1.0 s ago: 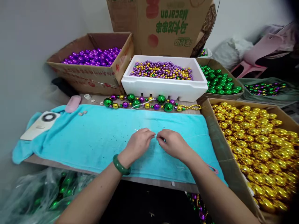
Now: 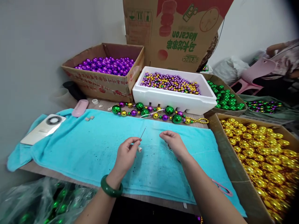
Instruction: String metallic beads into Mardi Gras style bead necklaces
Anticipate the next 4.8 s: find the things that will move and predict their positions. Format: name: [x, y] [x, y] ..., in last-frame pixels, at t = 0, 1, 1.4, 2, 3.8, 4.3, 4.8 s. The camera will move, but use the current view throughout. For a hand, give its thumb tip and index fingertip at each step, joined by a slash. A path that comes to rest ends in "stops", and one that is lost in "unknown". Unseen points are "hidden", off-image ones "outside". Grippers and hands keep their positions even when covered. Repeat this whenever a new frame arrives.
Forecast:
long thin beading needle: [142, 134] [142, 134] [146, 135] [157, 142] [152, 139] [156, 142] [156, 145]
thin white thread: [160, 136] [180, 142] [197, 147] [198, 152] hidden [166, 162] [166, 163]
left hand: [140, 141]/[141, 141] [140, 141]/[140, 140] [145, 142]/[145, 142] [157, 149]/[157, 148] [154, 148]/[153, 146] [156, 150]/[156, 148] [156, 151]/[156, 149]

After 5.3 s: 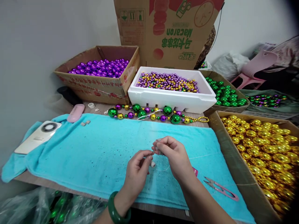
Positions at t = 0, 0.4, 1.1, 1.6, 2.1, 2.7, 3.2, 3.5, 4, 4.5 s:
long thin beading needle: [154, 150] [154, 150] [156, 137] [168, 141] [155, 141] stops
thin white thread: [199, 156] [201, 156] [198, 147] [197, 143] [181, 138] stops
left hand: [152, 156]/[154, 154] [151, 157]/[155, 153] [149, 141]/[153, 139] [161, 143]/[162, 144] [147, 154]/[150, 150] [141, 154]/[144, 151] [141, 153]/[144, 151] [141, 152]/[144, 151] [153, 116]/[153, 118] [160, 113]/[159, 115]

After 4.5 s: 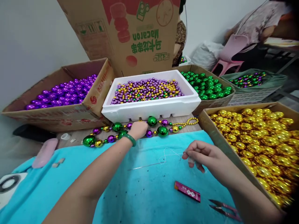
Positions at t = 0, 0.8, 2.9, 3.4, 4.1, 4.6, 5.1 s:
left hand: [144, 128]/[144, 129] outside [282, 211]/[267, 201] [260, 188]/[251, 179] [241, 131]/[240, 125] [231, 138]/[231, 128] [286, 131]/[261, 132]
right hand: [185, 151]/[187, 157] outside outside outside [271, 150]/[268, 138] [273, 155]/[265, 142] [298, 147]/[287, 147]

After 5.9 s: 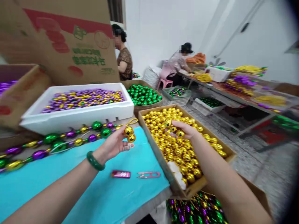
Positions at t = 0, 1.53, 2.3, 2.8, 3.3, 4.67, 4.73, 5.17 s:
handful of gold oval beads: [130, 134] [38, 178] stops
handful of gold oval beads: [173, 129] [56, 169] stops
right hand: [172, 124]/[167, 126] [14, 190]/[26, 181] outside outside outside outside outside outside

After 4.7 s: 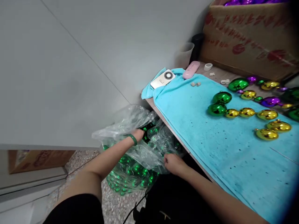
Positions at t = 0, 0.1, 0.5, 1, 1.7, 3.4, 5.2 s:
pair of large green beads: hidden hidden hidden hidden [195, 104] [210, 99] [210, 99]
left hand: [146, 138]/[145, 137] [147, 135]/[145, 132] [147, 145]/[146, 139] unknown
right hand: [167, 165]/[164, 165] [168, 168]/[165, 169] [165, 170]/[161, 171] [166, 168]/[162, 169] [169, 170]/[164, 169] [165, 169]/[162, 166] outside

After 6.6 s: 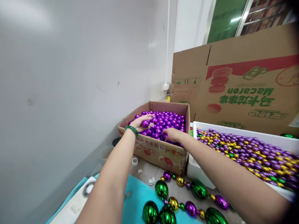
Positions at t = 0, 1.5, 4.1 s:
left hand: [152, 118]/[154, 116] outside unknown
right hand: [168, 141]/[162, 136] outside [219, 134]/[213, 135]

